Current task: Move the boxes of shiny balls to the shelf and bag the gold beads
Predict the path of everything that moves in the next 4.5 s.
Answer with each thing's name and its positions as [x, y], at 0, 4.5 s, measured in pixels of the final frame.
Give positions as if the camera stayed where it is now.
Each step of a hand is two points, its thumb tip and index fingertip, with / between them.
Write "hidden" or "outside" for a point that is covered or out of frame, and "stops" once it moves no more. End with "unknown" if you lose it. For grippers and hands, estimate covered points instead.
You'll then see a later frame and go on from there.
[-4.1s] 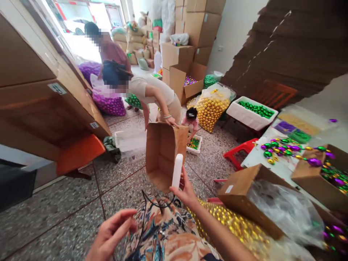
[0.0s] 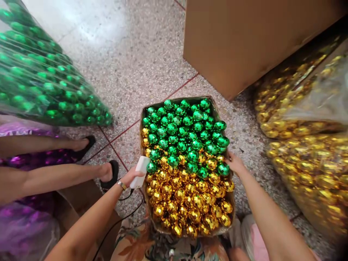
white power bank with black cable: [140, 172] [147, 192]
shallow cardboard box of green and gold balls: [188, 167] [195, 181]
left hand: [145, 174]/[147, 167] [152, 191]/[151, 187]

